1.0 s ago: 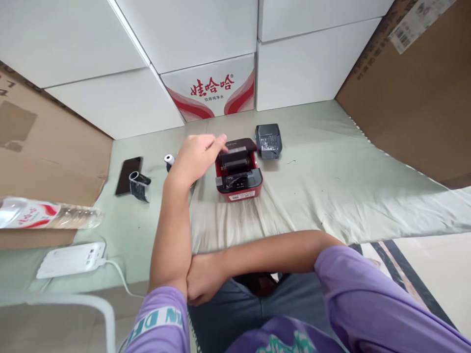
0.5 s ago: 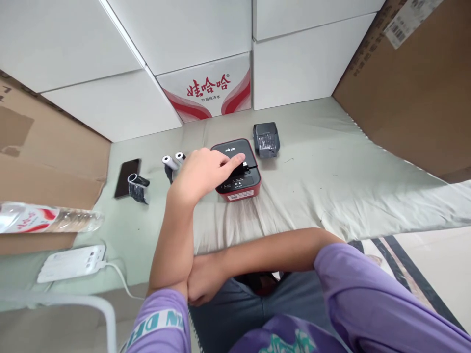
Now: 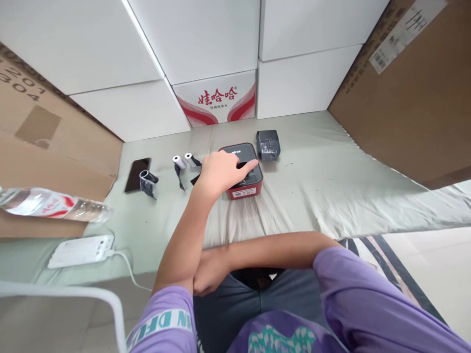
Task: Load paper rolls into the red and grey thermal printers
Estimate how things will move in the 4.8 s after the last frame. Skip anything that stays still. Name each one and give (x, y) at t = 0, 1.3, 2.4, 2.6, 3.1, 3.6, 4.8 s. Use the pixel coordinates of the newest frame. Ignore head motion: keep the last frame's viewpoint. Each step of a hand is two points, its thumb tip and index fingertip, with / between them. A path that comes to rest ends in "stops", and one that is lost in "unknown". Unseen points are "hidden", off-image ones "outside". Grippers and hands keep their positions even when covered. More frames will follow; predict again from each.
red and black thermal printer: (242, 173) (227, 144) stops
small grey thermal printer: (268, 145) (268, 145) (267, 145) (266, 146) (260, 175) (254, 181) (253, 182)
right hand: (192, 286)/(198, 279) (238, 153)/(245, 135) (255, 158)/(284, 132) (255, 155)/(282, 134) (252, 187)/(272, 161) (247, 194)/(265, 168) (248, 196)/(263, 170)

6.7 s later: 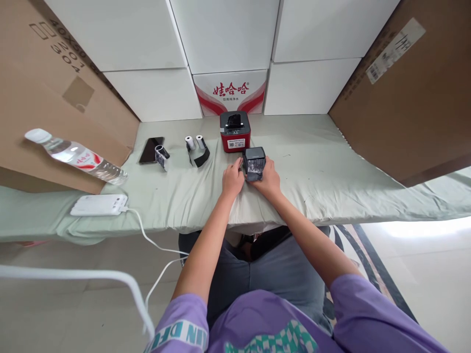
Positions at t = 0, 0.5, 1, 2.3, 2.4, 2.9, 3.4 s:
left hand: (238, 173)/(242, 157) (238, 173)/(242, 159) (242, 174)/(244, 165) (241, 176)/(247, 158) (240, 176)/(248, 160) (242, 175)/(251, 164) (242, 175)/(253, 163)
right hand: (247, 176)/(264, 156) (247, 177)/(264, 156) (247, 176)/(264, 155) (266, 154)/(264, 145) (266, 156)/(264, 147) (272, 160)/(268, 142) (272, 157)/(263, 153)

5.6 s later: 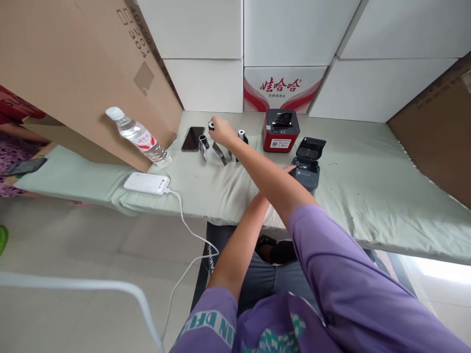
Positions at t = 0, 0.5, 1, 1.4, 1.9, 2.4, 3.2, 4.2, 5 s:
thin black paper roll with wide core: (203, 146) (203, 147) (281, 127) (311, 162) (305, 164) stops
black paper roll with white end: (214, 134) (217, 141) (219, 146) stops
right hand: (213, 131)/(212, 125) (208, 140)/(200, 136) (268, 126)/(266, 118) (308, 162)/(305, 155) (313, 157)/(315, 148) (321, 151)/(316, 158) (308, 160)/(304, 155) (329, 148)/(309, 145) (337, 147)/(323, 141)

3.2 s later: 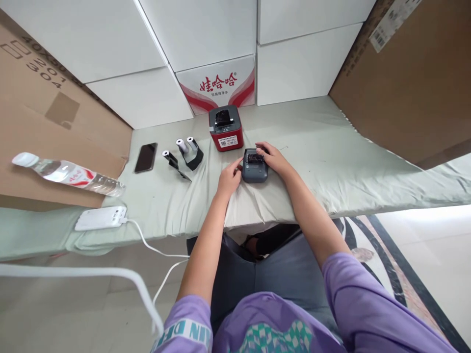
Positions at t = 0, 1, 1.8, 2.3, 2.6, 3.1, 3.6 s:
left hand: (239, 171)/(245, 158) (240, 172)/(247, 161) (240, 164)/(250, 154) (242, 156)/(245, 140) (249, 147)/(252, 136) (254, 155)/(258, 152) (249, 155)/(251, 150)
right hand: (256, 151)/(253, 146) (269, 135)/(257, 135) (277, 132)/(270, 128) (278, 132)/(272, 129) (277, 133)/(271, 128) (275, 133)/(270, 128) (272, 134)/(268, 130)

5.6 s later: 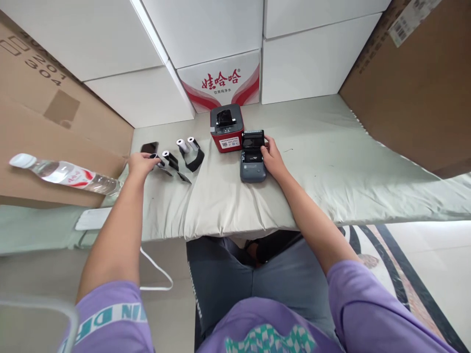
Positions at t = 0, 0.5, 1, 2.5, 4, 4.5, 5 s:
small grey thermal printer: (252, 161) (253, 160) (253, 160) (255, 161) (253, 160) (265, 116) (265, 121)
white paper roll with dark tail: (183, 147) (181, 144) (171, 110) (255, 156) hidden hidden hidden
left hand: (164, 157)/(155, 160) (185, 148)/(181, 141) (164, 115)/(170, 118) (248, 159)/(254, 153) (235, 155)/(238, 155) (237, 155)/(238, 155) (223, 147)/(212, 141)
right hand: (259, 144)/(261, 135) (258, 144)/(260, 136) (258, 145)/(261, 136) (264, 141)/(265, 135) (240, 175)/(266, 152) (256, 128)/(277, 109) (236, 130)/(249, 110)

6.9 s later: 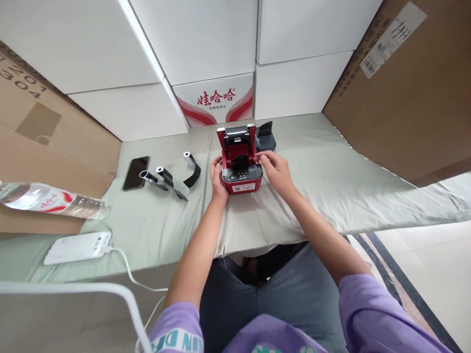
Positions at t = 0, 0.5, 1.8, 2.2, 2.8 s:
red and black thermal printer: (240, 163) (240, 165) (243, 178) (240, 155) (241, 158)
thick black paper roll: (239, 163) (235, 163) (207, 141) (155, 143) (174, 165)
right hand: (261, 156)/(252, 154) (245, 164)/(239, 163) (211, 134)/(205, 125) (154, 138)/(147, 135) (172, 155)/(169, 154)

